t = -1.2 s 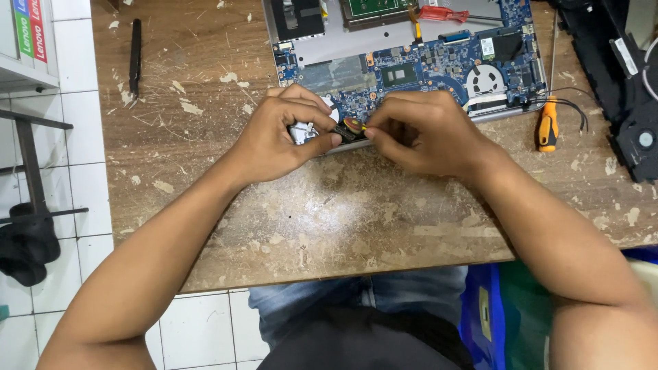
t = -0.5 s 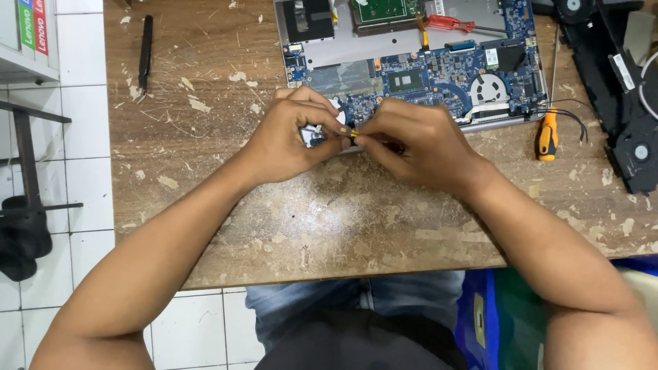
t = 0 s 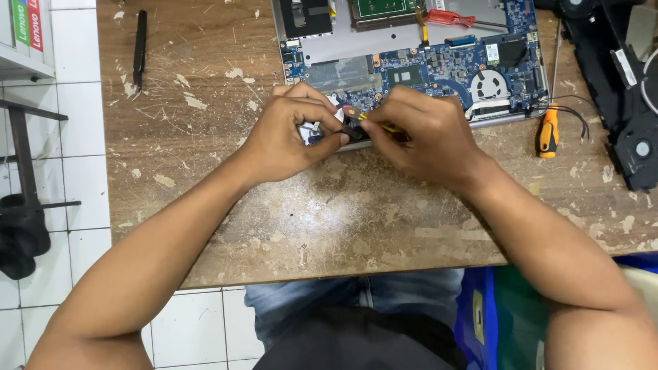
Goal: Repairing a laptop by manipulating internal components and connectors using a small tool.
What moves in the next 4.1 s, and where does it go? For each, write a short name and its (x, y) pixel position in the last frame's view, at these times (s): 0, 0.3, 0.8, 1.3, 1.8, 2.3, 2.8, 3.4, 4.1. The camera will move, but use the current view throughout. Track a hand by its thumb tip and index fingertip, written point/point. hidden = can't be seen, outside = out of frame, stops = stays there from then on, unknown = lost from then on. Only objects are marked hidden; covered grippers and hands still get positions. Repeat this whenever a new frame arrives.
yellow toothbrush: (391, 129) (389, 128) (391, 145) (390, 149) (394, 154) (395, 153) (394, 152) (388, 152) (393, 155)
right hand: (367, 126)/(368, 130) (366, 126)/(366, 130) (370, 138)/(373, 143) (367, 142)/(370, 147) (372, 148)/(376, 153) stops

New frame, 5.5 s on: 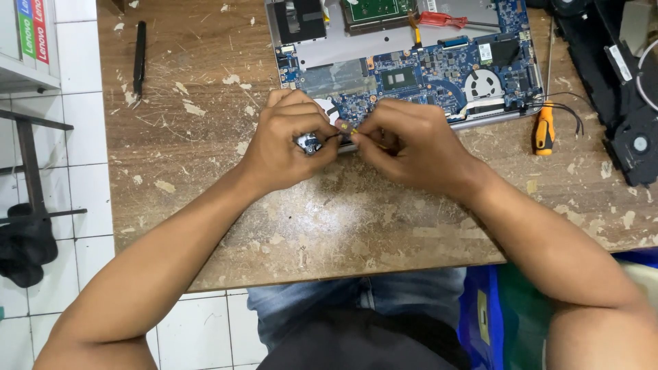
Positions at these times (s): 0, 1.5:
yellow toothbrush: (383, 146) (391, 130)
right hand: (359, 139)/(363, 146) (366, 120)/(378, 129)

